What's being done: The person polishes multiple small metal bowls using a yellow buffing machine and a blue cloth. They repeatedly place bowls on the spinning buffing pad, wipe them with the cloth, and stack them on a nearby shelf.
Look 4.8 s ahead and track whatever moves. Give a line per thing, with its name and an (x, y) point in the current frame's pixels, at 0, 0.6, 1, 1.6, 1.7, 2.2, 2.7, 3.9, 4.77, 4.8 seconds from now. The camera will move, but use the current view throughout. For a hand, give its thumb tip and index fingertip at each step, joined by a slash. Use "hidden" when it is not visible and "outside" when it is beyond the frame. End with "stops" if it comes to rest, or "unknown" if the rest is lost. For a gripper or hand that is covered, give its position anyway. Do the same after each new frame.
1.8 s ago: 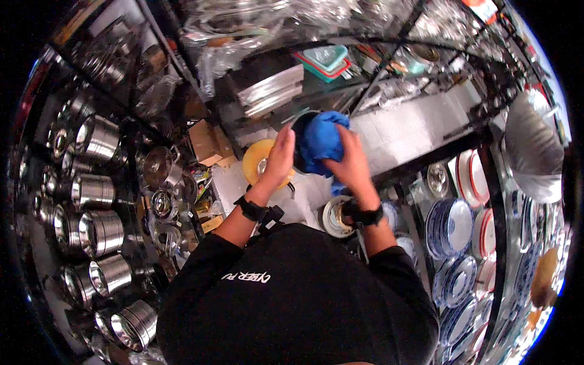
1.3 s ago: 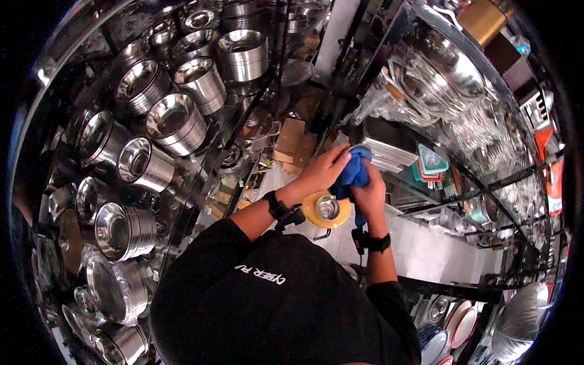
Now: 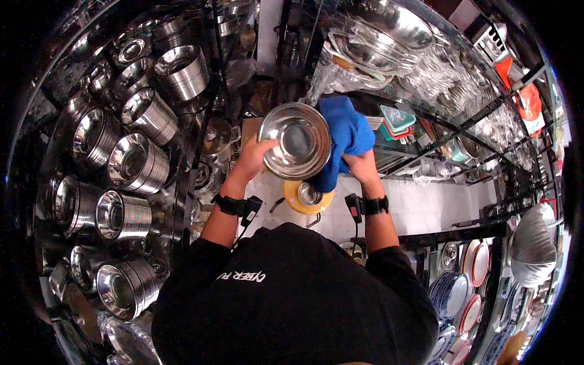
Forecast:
blue cloth: (345, 132) (304, 189) (329, 175) (366, 191) (366, 208) (458, 250) (447, 245) hidden (433, 240) (433, 240)
steel bowl: (294, 141) (292, 137) (315, 156) (405, 190) (408, 199) (398, 211) (386, 186) (171, 50) hidden hidden
left hand: (274, 141)/(277, 131) (275, 142)/(276, 138) (293, 148)/(292, 145) (363, 168)/(363, 165) (371, 170)/(371, 172) (359, 177)/(361, 182) (341, 165)/(347, 168) (198, 151)/(208, 144) (257, 182)/(259, 184) (258, 186)/(260, 189)
right hand: (338, 151)/(341, 134) (310, 183)/(305, 158) (336, 175)/(343, 161) (362, 207)/(372, 184) (368, 222)/(374, 199) (441, 260)/(459, 254) (436, 249)/(453, 247) (199, 54)/(205, 45) (312, 206)/(316, 214) (312, 207)/(316, 215)

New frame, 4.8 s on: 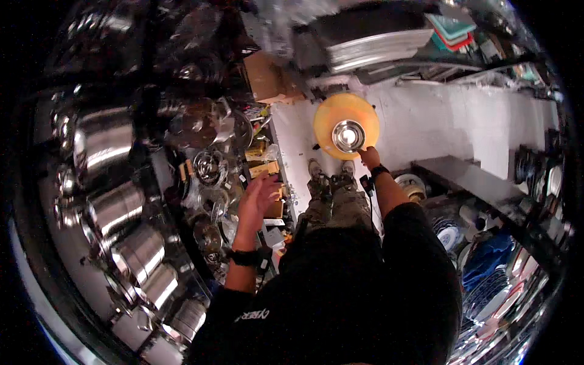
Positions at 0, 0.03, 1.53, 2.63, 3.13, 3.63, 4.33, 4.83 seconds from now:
blue cloth: (488, 259) (488, 259) (501, 248) (369, 227) (381, 180) (349, 250) (407, 260) (513, 266)
steel bowl: (348, 136) (348, 135) (427, 280) outside outside outside (459, 293) (459, 293)
left hand: (257, 183)/(265, 175) (261, 186)/(268, 178) (375, 154)/(388, 151) (353, 200)/(344, 167) (304, 208)/(315, 176) (279, 202)/(264, 174) (368, 173)/(375, 170) (389, 179)/(396, 173)
right hand: (355, 146)/(362, 154) (355, 147)/(362, 155) (492, 241)/(504, 255) (363, 206)/(362, 173) (379, 175)/(385, 134) (362, 225)/(350, 197) (394, 221)/(397, 194) (499, 262)/(516, 262)

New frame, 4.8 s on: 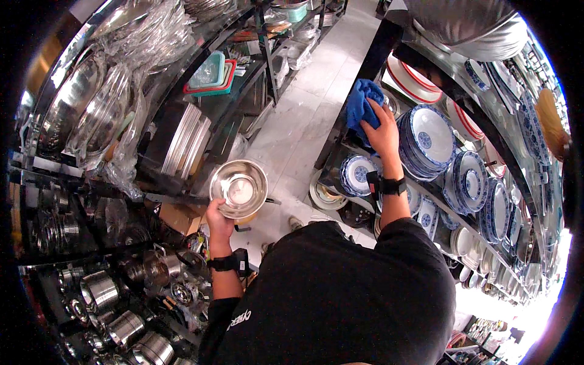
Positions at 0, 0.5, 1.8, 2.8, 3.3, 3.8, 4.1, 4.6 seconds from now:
blue cloth: (364, 104) (354, 113) hidden hidden hidden hidden hidden hidden
steel bowl: (238, 189) (217, 203) (84, 292) (89, 297) (90, 296) (87, 292) (86, 288) (83, 287)
stack of steel bowls: (99, 290) (99, 290) (99, 290) (99, 289) (100, 288) (96, 286) (94, 283) (91, 282)
left hand: (221, 198)/(226, 191) (208, 211)/(214, 204) (176, 352)/(169, 346) (173, 335)/(168, 331) (174, 333)/(168, 330) (163, 319)/(156, 318) (168, 321)/(159, 320) (170, 321)/(162, 321)
right hand: (363, 122)/(371, 99) (348, 117)/(353, 103) (81, 276)/(74, 263) (120, 292)/(99, 266) (121, 292)/(99, 264) (116, 287)/(95, 261) (114, 283)/(93, 259) (111, 289)/(96, 258)

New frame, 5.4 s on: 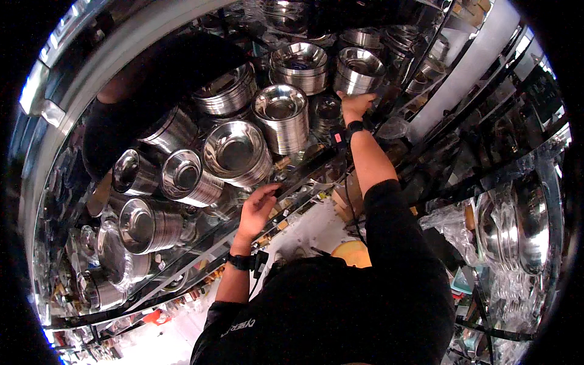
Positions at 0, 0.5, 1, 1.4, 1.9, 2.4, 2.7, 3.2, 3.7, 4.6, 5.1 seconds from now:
blue cloth: hidden hidden hidden hidden outside outside outside outside (374, 331) (350, 233) (356, 235)
left hand: (275, 200)/(278, 186) (272, 202)/(277, 188) (273, 203)/(278, 189) (288, 188)/(298, 184) (338, 261)/(346, 255) (348, 319)/(360, 316) (372, 337)/(379, 329) (368, 345)/(381, 340) (361, 331)/(385, 309) (343, 230)/(346, 215) (349, 234)/(353, 214)
right hand: (339, 93)/(376, 94) (343, 85)/(380, 87) (346, 85)/(382, 86) (344, 139)/(342, 139) (325, 268)/(330, 262) (354, 331)/(358, 330) outside outside (372, 340)/(386, 335) (349, 257)/(373, 214) (360, 244)/(363, 218)

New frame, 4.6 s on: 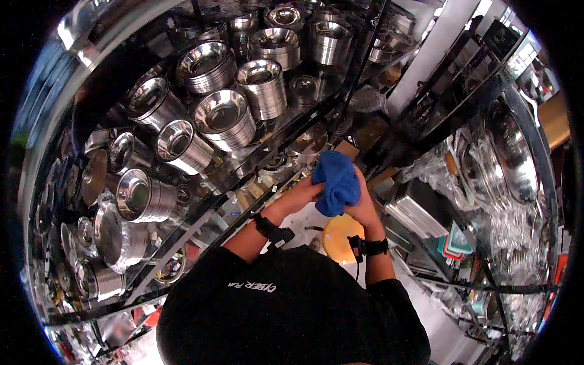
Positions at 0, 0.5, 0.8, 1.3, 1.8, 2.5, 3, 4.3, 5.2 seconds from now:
blue cloth: (335, 182) (342, 189) (335, 187) (288, 205) (297, 210) (315, 200) (337, 179) (345, 149) (344, 114)
small steel bowl: (258, 73) (258, 73) (258, 73) (258, 73) (258, 73) (258, 73) (258, 73) (262, 69) (293, 83)
left hand: (327, 180)/(330, 169) (335, 188)/(336, 170) (303, 193)/(299, 178) (277, 216)/(273, 196) (286, 218)/(289, 200) (273, 206)/(275, 191) (285, 147)/(270, 121) (273, 76)/(263, 80) (287, 105)/(279, 99)
right hand: (338, 207)/(355, 164) (347, 197)/(347, 175) (339, 195)/(343, 171) (290, 214)/(298, 182) (296, 220)/(300, 191) (315, 207)/(322, 180) (338, 185)/(341, 163) (351, 157)/(346, 134) (355, 123)/(354, 118)

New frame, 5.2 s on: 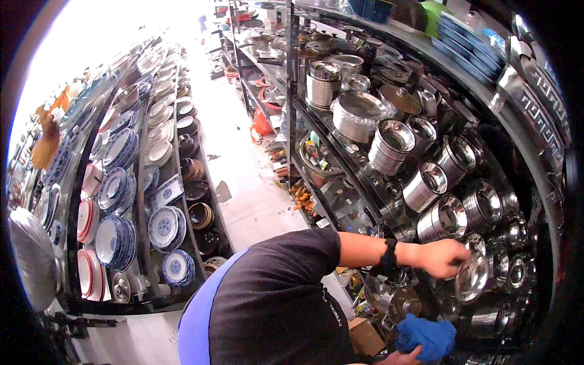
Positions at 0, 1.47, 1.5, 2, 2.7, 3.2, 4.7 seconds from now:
blue cloth: (425, 337) (403, 306) (405, 305) (399, 266) (327, 233) (393, 249) (374, 247)
small steel bowl: (472, 276) (424, 290) (424, 288) (391, 236) (359, 217) (364, 227) (368, 224)
left hand: (455, 273)/(461, 266) (422, 304)/(435, 281) (422, 304)/(436, 281) (396, 237)/(406, 227) (361, 202)/(372, 177) (366, 220)/(383, 214) (370, 217)/(376, 213)
right hand: (414, 347)/(419, 346) (415, 296)/(426, 291) (416, 296)/(426, 289) (398, 276)/(416, 264) (344, 224)/(361, 205) (384, 257)/(404, 250) (370, 249)/(392, 241)

